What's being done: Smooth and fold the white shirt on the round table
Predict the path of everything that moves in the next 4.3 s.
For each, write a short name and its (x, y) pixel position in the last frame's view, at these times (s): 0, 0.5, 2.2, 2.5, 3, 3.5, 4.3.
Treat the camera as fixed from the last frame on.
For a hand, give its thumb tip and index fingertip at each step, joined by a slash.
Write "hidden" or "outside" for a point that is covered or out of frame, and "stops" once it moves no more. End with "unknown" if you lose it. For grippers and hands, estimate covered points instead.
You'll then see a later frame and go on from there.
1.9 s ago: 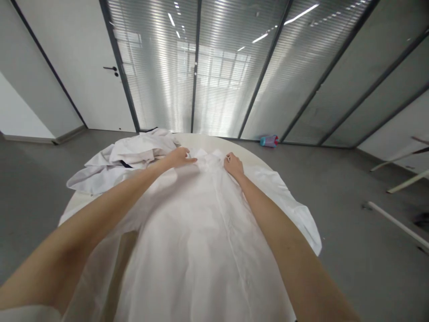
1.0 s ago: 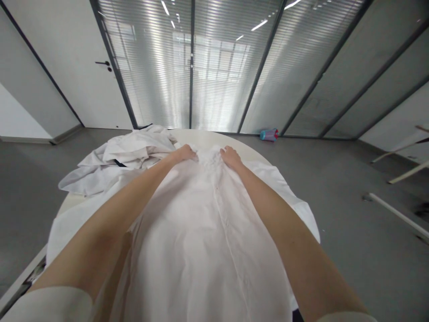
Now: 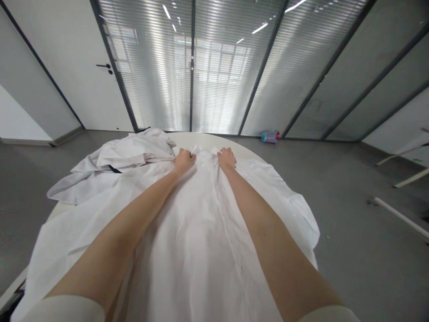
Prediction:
white button-up shirt: (198, 228) (202, 234) (195, 232) (200, 226) (200, 232) (204, 245) (200, 247)
left hand: (193, 155)/(192, 157) (219, 219)/(222, 214) outside outside outside outside outside
right hand: (219, 153)/(219, 152) (270, 167)/(268, 167) (303, 199)/(299, 197) (266, 166)/(263, 165) (264, 169)/(265, 163) outside outside

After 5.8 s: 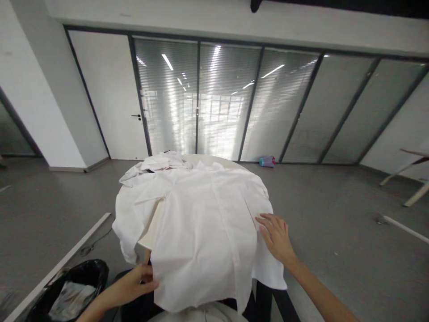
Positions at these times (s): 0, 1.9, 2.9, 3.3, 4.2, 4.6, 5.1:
white button-up shirt: (204, 224) (198, 235) stops
white button-up shirt: (163, 162) (166, 162) (184, 169) (189, 184) (185, 185) (184, 192) (179, 192)
left hand: (158, 282)/(156, 279) (154, 166)/(154, 159) (167, 163)/(162, 155) (159, 165)/(158, 167) (200, 218)/(204, 220) (173, 211)/(173, 214) (166, 208)/(169, 204)
right hand: (260, 226)/(255, 220) (189, 188)/(187, 188) (201, 154)/(197, 156) (221, 190)/(214, 183) unknown

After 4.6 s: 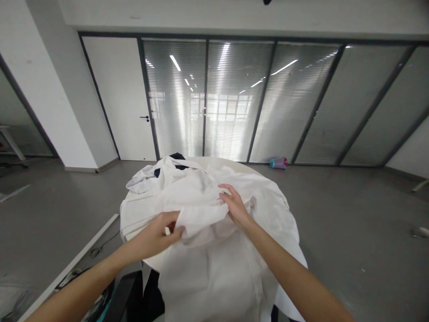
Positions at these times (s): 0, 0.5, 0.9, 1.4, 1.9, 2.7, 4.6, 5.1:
white button-up shirt: (194, 201) (187, 202) (192, 212) (194, 217) (199, 215) (185, 184) (218, 228) (214, 233)
left hand: (184, 231)/(185, 234) (177, 229)/(180, 222) (183, 277)/(201, 262) (190, 248)/(199, 244) (212, 208)/(211, 203) (175, 151)/(164, 153) (191, 97)/(182, 109) unknown
right hand: (218, 195)/(219, 187) (221, 207)/(220, 198) (228, 229)/(218, 215) (226, 219)/(225, 212) (211, 252)/(225, 218) (196, 198)/(208, 202) (255, 89)/(266, 99) (228, 174)/(230, 174)

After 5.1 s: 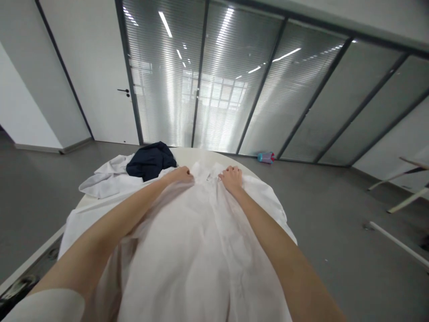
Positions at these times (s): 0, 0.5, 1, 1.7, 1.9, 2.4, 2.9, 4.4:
white button-up shirt: (198, 246) (199, 237) (198, 232) (189, 261) (182, 285) (181, 277) (187, 274) (235, 271)
right hand: (220, 175)/(222, 175) (223, 168)/(225, 168) (221, 166)/(223, 165) (181, 181)/(171, 176) (168, 186)/(162, 187) (167, 169)/(164, 169) (156, 184)/(154, 169) (315, 282)/(311, 284)

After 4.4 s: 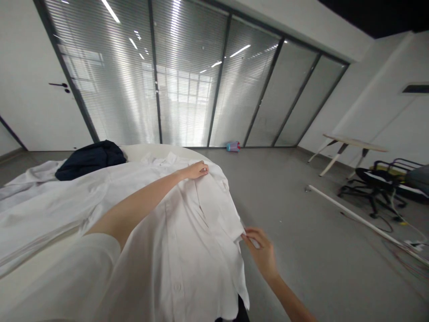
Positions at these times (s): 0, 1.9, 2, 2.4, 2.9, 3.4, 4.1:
white button-up shirt: (174, 246) (159, 220) (157, 222) (151, 235) stops
navy blue shirt: (92, 160) (92, 160) (92, 160) (92, 160) (98, 157) (89, 137) (138, 234)
left hand: (207, 173)/(207, 174) (145, 187)/(144, 178) (141, 189)/(141, 178) (128, 174)/(129, 171) (83, 151)/(77, 156) (94, 89)/(106, 92) (68, 198)/(68, 189)
right hand: (244, 235)/(243, 238) (191, 178)/(194, 171) (190, 180)/(194, 173) (190, 178)/(192, 171) (190, 178)/(193, 171) (170, 183)/(173, 166) (151, 235)/(156, 232)

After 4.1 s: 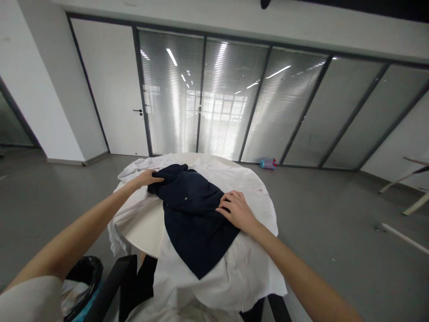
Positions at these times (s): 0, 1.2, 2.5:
navy blue shirt: (196, 215) (201, 219) (205, 217)
left hand: (165, 178)/(162, 173) (178, 186)/(180, 170) (188, 183)/(184, 191)
right hand: (217, 208)/(219, 208) (230, 194)/(230, 205) (232, 210)/(230, 204)

